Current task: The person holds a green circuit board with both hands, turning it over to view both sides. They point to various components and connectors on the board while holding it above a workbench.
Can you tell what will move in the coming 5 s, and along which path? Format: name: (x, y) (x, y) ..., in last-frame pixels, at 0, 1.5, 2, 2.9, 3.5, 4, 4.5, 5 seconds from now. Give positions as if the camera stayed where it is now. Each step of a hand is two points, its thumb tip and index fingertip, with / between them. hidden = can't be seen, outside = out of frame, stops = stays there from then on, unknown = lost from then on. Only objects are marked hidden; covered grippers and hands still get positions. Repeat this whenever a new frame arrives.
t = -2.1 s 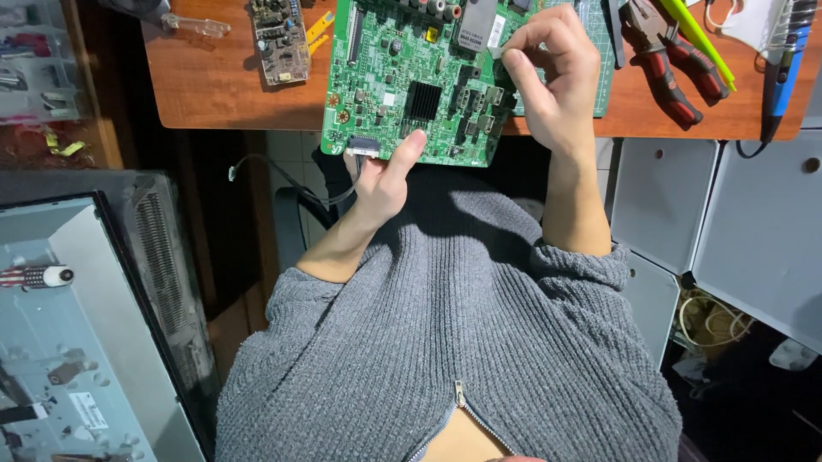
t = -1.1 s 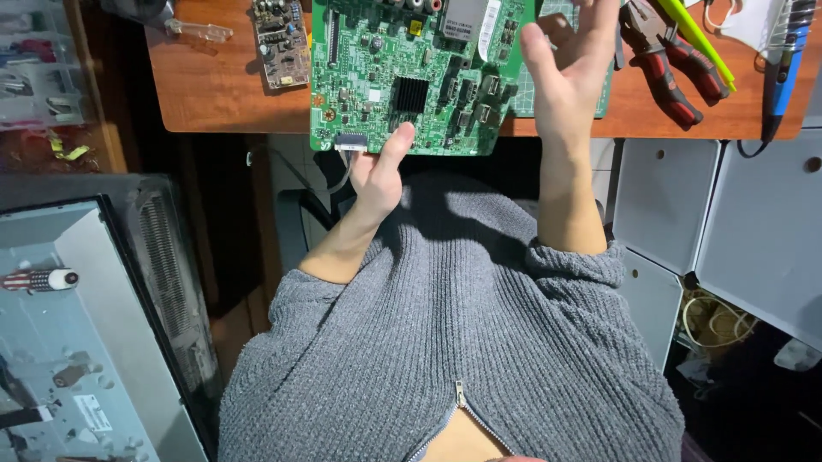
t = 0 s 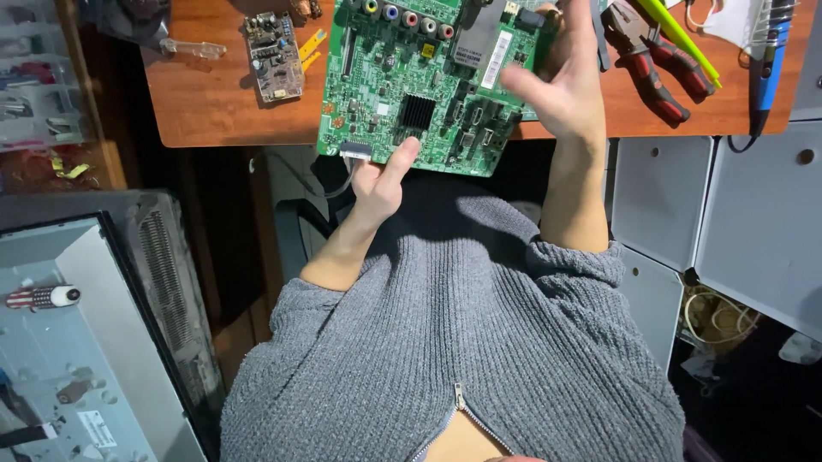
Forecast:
green circuit board with attached cable: (434, 77) (412, 65) (413, 53) (449, 87) (452, 74) (443, 43) (442, 31) (477, 20)
left hand: (415, 144)/(398, 177) (374, 119)/(342, 85) (347, 97)/(304, 42) (451, 186)/(385, 129) (439, 147)/(397, 100) (446, 122)/(379, 79) (426, 109)/(405, 84) (299, 101)/(304, 49)
right hand: (502, 77)/outside (529, 36)/(527, 15) (472, 111)/(485, 83) (522, 116)/(506, 88) (543, 59)/(524, 31) (533, 44)/(535, 6) (529, 28)/outside (542, 27)/outside

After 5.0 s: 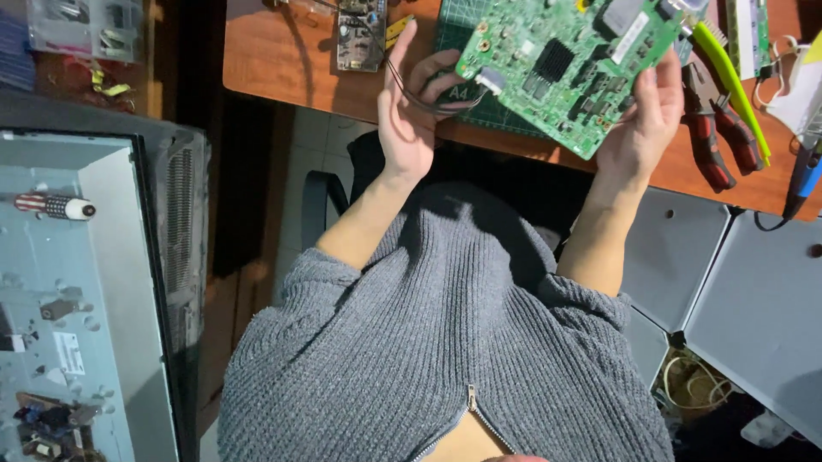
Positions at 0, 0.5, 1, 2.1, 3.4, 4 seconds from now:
green circuit board with attached cable: (578, 49) (568, 59) (587, 79) (559, 79) (556, 88) (559, 99)
left hand: (391, 80)/(410, 32) (399, 32)/(421, 19) (454, 121)/(454, 152) (494, 126)/(508, 117) (469, 83)/(448, 26) (469, 95)/(449, 37)
right hand: (640, 71)/(648, 42) (639, 77)/(651, 46) (667, 82)/(670, 47) (656, 68)/(653, 36) (668, 92)/(662, 77) (658, 96)/(655, 82)

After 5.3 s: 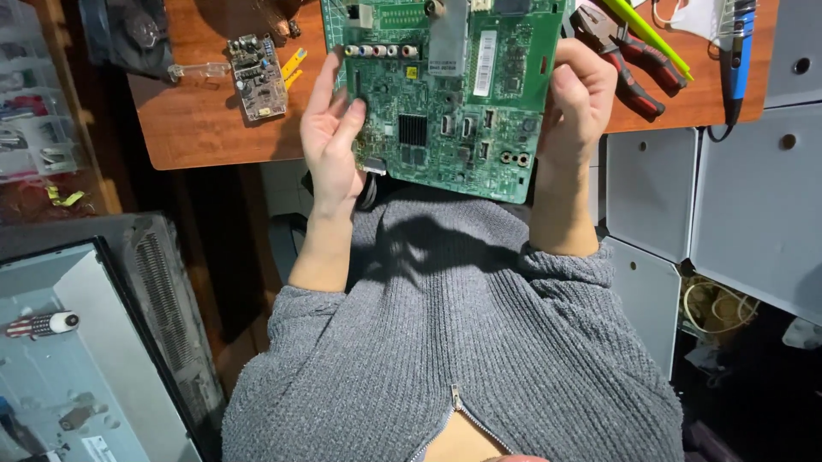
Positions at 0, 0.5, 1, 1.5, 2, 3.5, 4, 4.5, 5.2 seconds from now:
green circuit board with attached cable: (439, 92) (448, 76) (445, 77) (438, 69) (436, 65) (468, 93) (461, 87) (459, 87) (467, 88)
left hand: (364, 100)/(333, 57) (371, 96)/(347, 56) (352, 108)/(335, 62) (365, 109)/(325, 53) (367, 105)/(328, 55) (381, 144)/(391, 155) (375, 132)/(376, 141) (369, 127)/(367, 138) (365, 129)/(363, 132)
right hand: (557, 73)/(530, 66) (547, 46)/(532, 44) (555, 43)/(540, 45) (536, 32)/(516, 27) (532, 31)/(513, 16) (557, 25)/outside (565, 72)/(548, 4) (540, 44)/(551, 18) (551, 42)/(559, 22)

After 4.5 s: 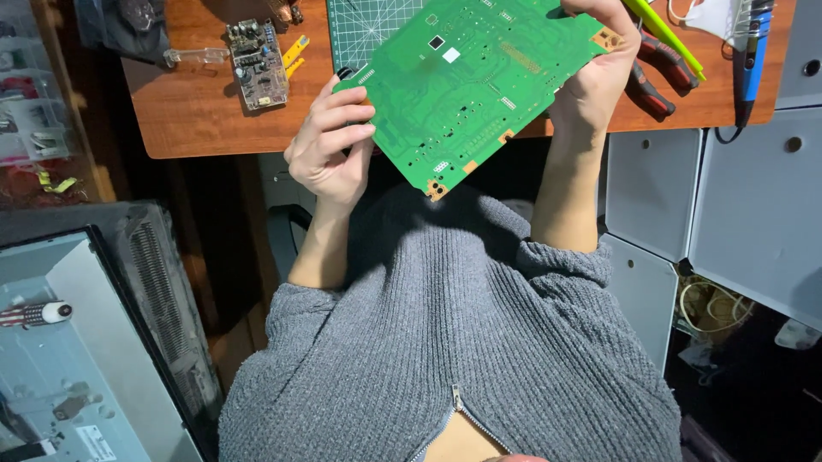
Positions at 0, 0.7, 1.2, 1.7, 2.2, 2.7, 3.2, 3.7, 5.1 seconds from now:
green circuit board with attached cable: (467, 80) (475, 81) (476, 79) (483, 87) (496, 86) (504, 90) (506, 98) (503, 102) (497, 86)
left hand: (372, 120)/(371, 130) (369, 121)/(367, 124) (368, 121)/(366, 123) (381, 131)/(386, 134) (408, 141)/(417, 143) (417, 143)/(422, 147) (419, 146)/(428, 143) (416, 160)/(449, 138) (394, 130)/(429, 126)
right hand: (553, 37)/(565, 10) (563, 35)/(574, 14) (557, 32)/(578, 14) (588, 39)/(594, 27) (581, 32)/(590, 21) (583, 45)/(586, 37) (588, 35)/(586, 30) (587, 23)/(590, 18) (588, 46)/(576, 4)

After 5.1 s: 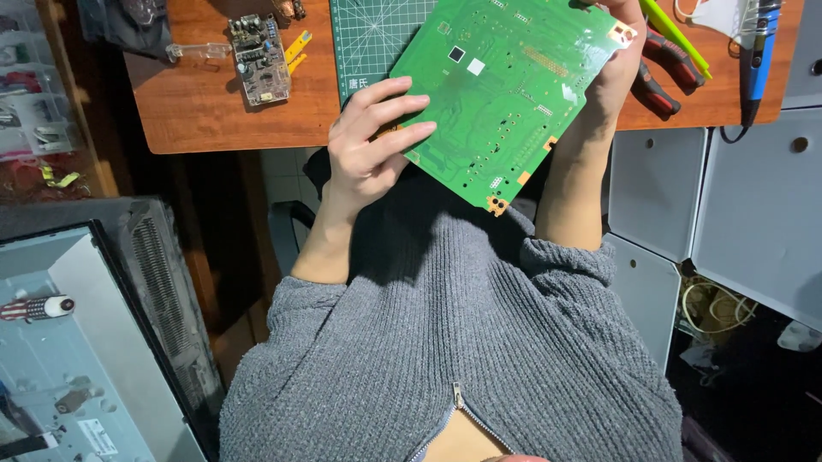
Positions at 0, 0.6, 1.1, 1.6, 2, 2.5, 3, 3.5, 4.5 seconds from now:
green circuit board with attached cable: (501, 83) (460, 33) (478, 48) (473, 43) (438, 32) (387, 26) (386, 26) (393, 25) (361, 26)
left hand: (396, 127)/(432, 123) (366, 75)/(382, 57) (386, 71)/(383, 24) (377, 66)/(369, 21) (332, 49)/(321, 7) (295, 54)/(276, 17) (288, 60)/(270, 21) (301, 64)/(284, 26) (283, 72)/(263, 34)
right hand: (593, 42)/(581, 1) (588, 12)/outside unknown

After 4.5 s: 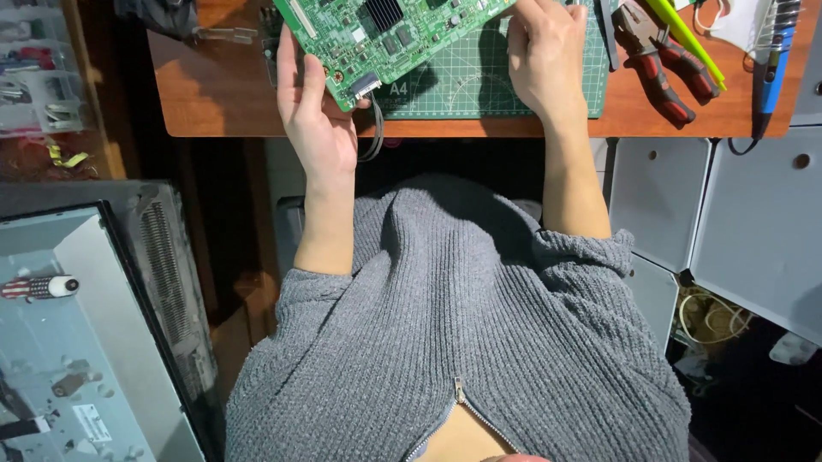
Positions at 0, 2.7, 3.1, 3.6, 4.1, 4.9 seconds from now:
green circuit board with attached cable: (392, 23) (438, 34) (417, 34) (418, 36) (418, 31) (460, 53)
neon yellow-green brush: (683, 33) hidden (563, 72) (520, 95) (521, 104) (609, 53)
left hand: (313, 63)/(295, 25) (353, 75)/(336, 40) (331, 71)/(312, 35) (332, 73)/(315, 36) (333, 71)/(317, 32) (374, 82)/(362, 43)
right hand: (529, 21)/(504, 26) outside/(708, 21) (544, 77)/(547, 46) (498, 91)/(503, 84) (492, 98)/(495, 84) (593, 35)/(594, 21)

